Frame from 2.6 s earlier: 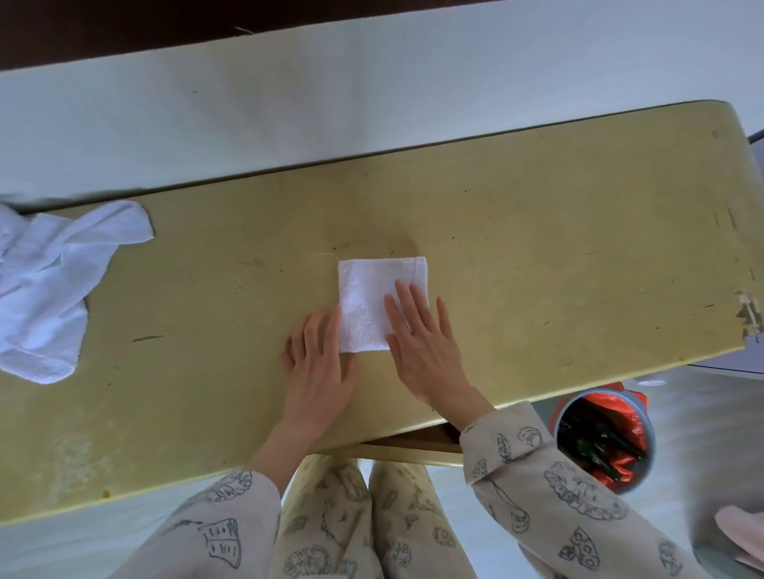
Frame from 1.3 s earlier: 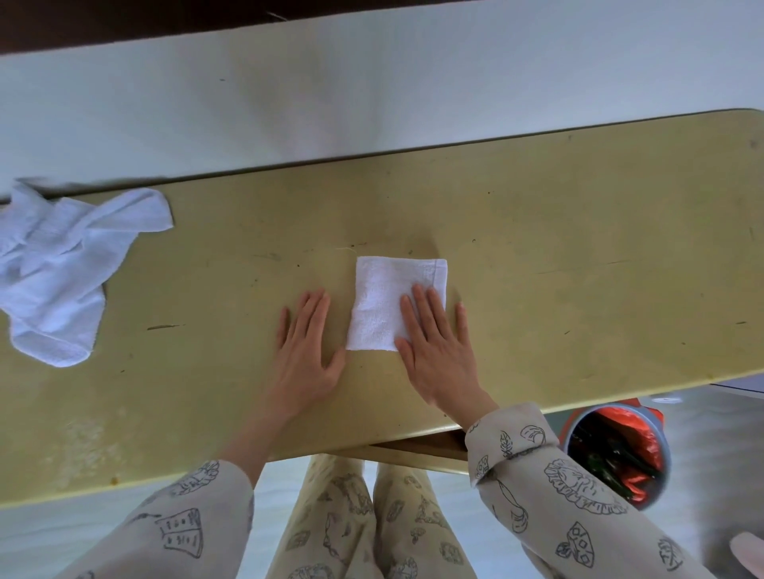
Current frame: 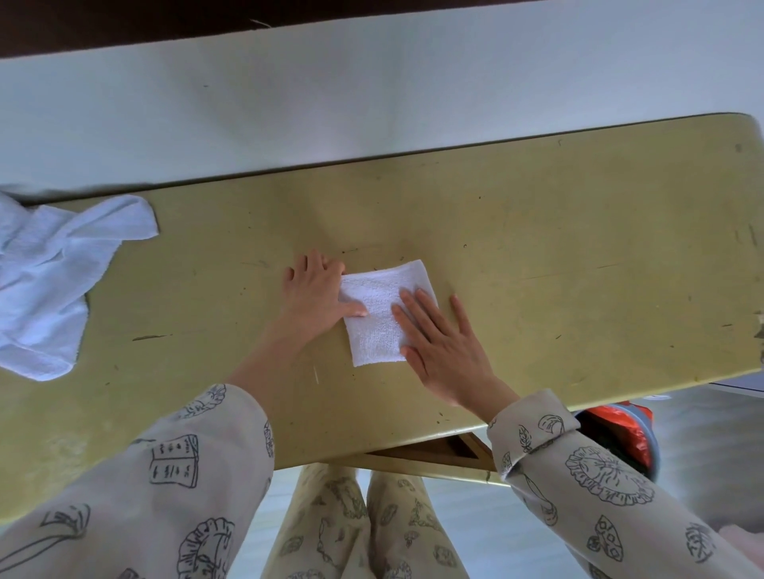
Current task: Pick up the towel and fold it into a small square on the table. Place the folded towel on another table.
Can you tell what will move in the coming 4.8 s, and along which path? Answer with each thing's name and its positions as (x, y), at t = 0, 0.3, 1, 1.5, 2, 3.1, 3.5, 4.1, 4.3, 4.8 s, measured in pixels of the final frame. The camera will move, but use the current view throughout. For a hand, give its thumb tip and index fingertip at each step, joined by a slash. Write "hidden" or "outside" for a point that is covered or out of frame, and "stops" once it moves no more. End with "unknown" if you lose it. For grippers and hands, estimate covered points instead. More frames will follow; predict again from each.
small white towel: (389, 313) (387, 312) (387, 320) (410, 365) (378, 394) hidden hidden hidden hidden hidden
left hand: (366, 304)/(338, 272) (331, 277)/(333, 254) (357, 329)/(352, 302) (382, 357)/(361, 348) (342, 413)/(338, 405) unknown
right hand: (406, 338)/(400, 301) (396, 331)/(398, 296) (450, 308)/(462, 277) (444, 360)/(444, 360) (385, 357)/(398, 367) unknown

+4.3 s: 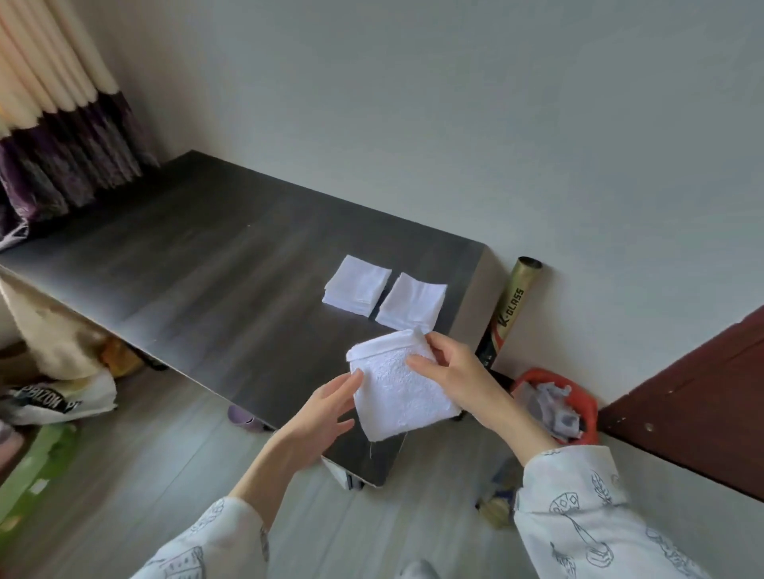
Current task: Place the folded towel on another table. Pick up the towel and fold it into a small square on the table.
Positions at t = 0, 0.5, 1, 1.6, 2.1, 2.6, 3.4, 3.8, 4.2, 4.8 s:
small white towel: (400, 384) (411, 266) (416, 270) (409, 290) hidden hidden hidden hidden hidden hidden
left hand: (364, 369)/(376, 374) (389, 272)/(385, 272) (386, 284)/(387, 282) (399, 387)/(409, 389) outside unknown
right hand: (402, 355)/(403, 353) (429, 279)/(429, 288) (440, 292)/(444, 298) (471, 434)/(475, 429) outside unknown

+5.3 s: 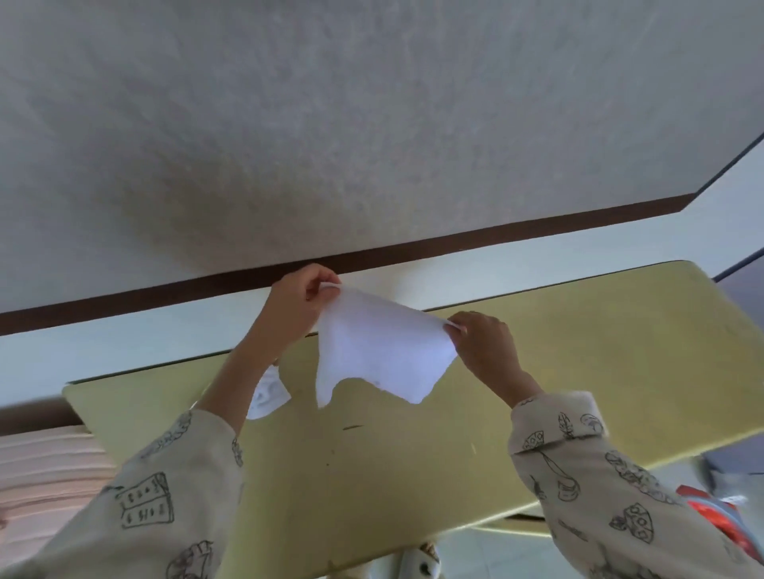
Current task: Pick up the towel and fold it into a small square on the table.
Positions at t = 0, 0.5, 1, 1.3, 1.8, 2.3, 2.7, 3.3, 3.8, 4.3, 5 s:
small white towel: (380, 344) (438, 356) (430, 426) (429, 413) stops
left hand: (337, 287)/(341, 287) (377, 371)/(382, 367) (371, 441)/(371, 440) (372, 387)/(372, 386) (371, 370)/(367, 375) (373, 372)/(368, 378) (372, 374)/(368, 375) (367, 374)/(365, 378) (366, 374)/(366, 378) (366, 374)/(365, 378) (412, 406)/(407, 387)
right hand: (449, 321)/(449, 324) (522, 381)/(509, 371) (492, 444)/(502, 462) (481, 384)/(489, 400) (483, 378)/(484, 385) (487, 382)/(487, 387) (485, 380)/(487, 385) (435, 375)/(433, 376) (437, 374)/(436, 378) (436, 373)/(435, 375) (437, 401)/(442, 381)

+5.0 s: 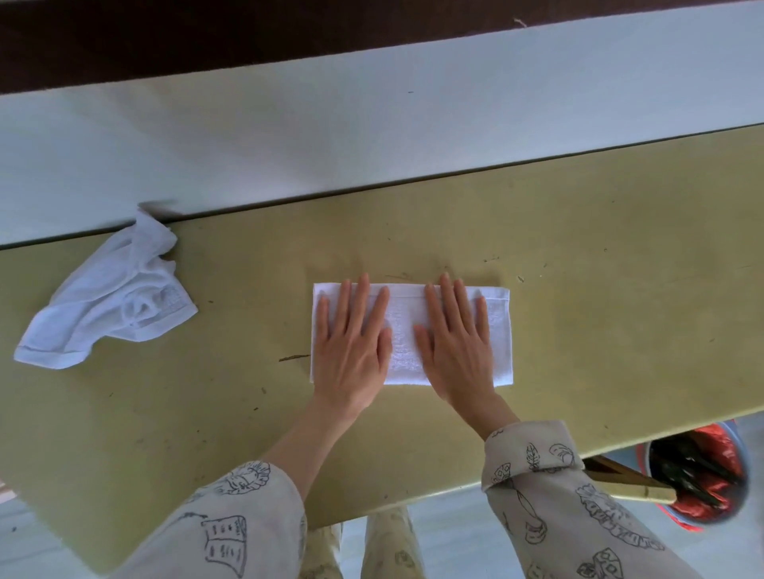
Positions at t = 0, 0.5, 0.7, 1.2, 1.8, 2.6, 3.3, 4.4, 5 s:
small white towel: (411, 334) (411, 334) (412, 330) (414, 328) (455, 329) (463, 331) (460, 330) (460, 339) (443, 448)
left hand: (384, 326)/(379, 294) (326, 312)/(303, 279) (334, 312)/(303, 314) (340, 300)/(337, 299) (491, 318)/(492, 306) (428, 318)/(430, 290) (447, 357)/(426, 311) (426, 399)/(435, 364) (384, 494)/(413, 489)
right hand: (423, 319)/(434, 287) (436, 313)/(453, 277) (434, 315)/(453, 278) (439, 308)/(456, 266) (522, 329)/(502, 326) (514, 324)/(510, 328) (505, 346)/(511, 322) (459, 398)/(479, 348) (487, 504)/(469, 461)

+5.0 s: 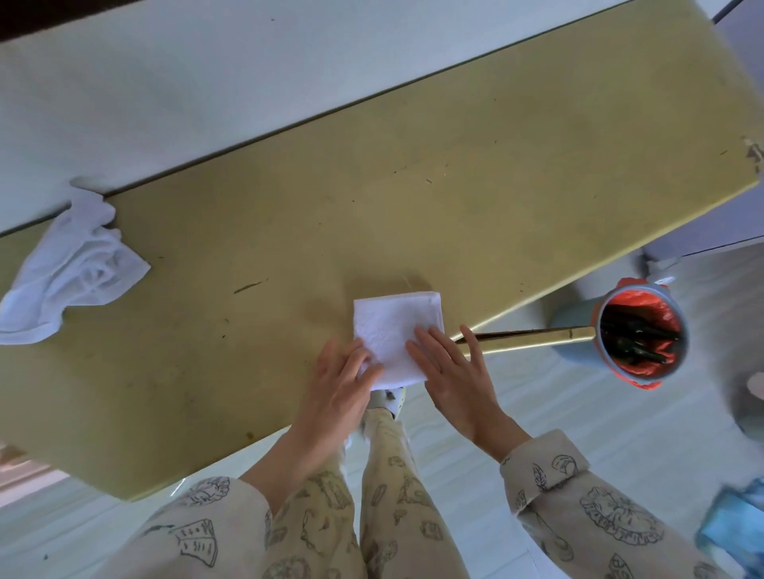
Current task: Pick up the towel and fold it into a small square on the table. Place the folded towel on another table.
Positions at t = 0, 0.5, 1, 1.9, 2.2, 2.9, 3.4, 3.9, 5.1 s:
small white towel: (398, 339) (365, 419) outside hidden hidden hidden hidden hidden hidden
left hand: (353, 383)/(374, 370) (299, 389)/(299, 409) outside unknown
right hand: (436, 367)/(417, 340) (386, 374)/(406, 383) outside unknown

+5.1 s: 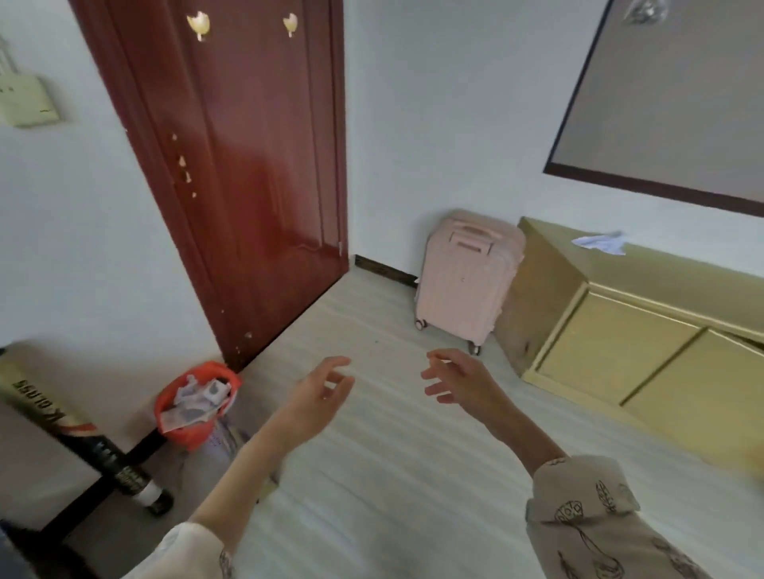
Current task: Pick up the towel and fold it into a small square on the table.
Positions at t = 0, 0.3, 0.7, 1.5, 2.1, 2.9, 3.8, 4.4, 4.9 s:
small white towel with tag: (602, 242) (602, 242) (602, 242) (602, 242) (606, 244) (675, 219) (751, 282) (740, 302) (735, 306)
left hand: (347, 382)/(352, 366) (541, 329)/(542, 325) (598, 261)/(598, 262) (626, 241)/(623, 245) (588, 241)/(581, 239) (699, 190)/(703, 192) (706, 270)/(702, 269) (713, 275)/(711, 276) (708, 277)/(702, 279)
right hand: (429, 358)/(422, 358) (623, 331)/(610, 329) (676, 269)/(665, 267) (664, 238)/(658, 240) (630, 269)/(636, 262) (701, 227)/(697, 231) outside outside outside

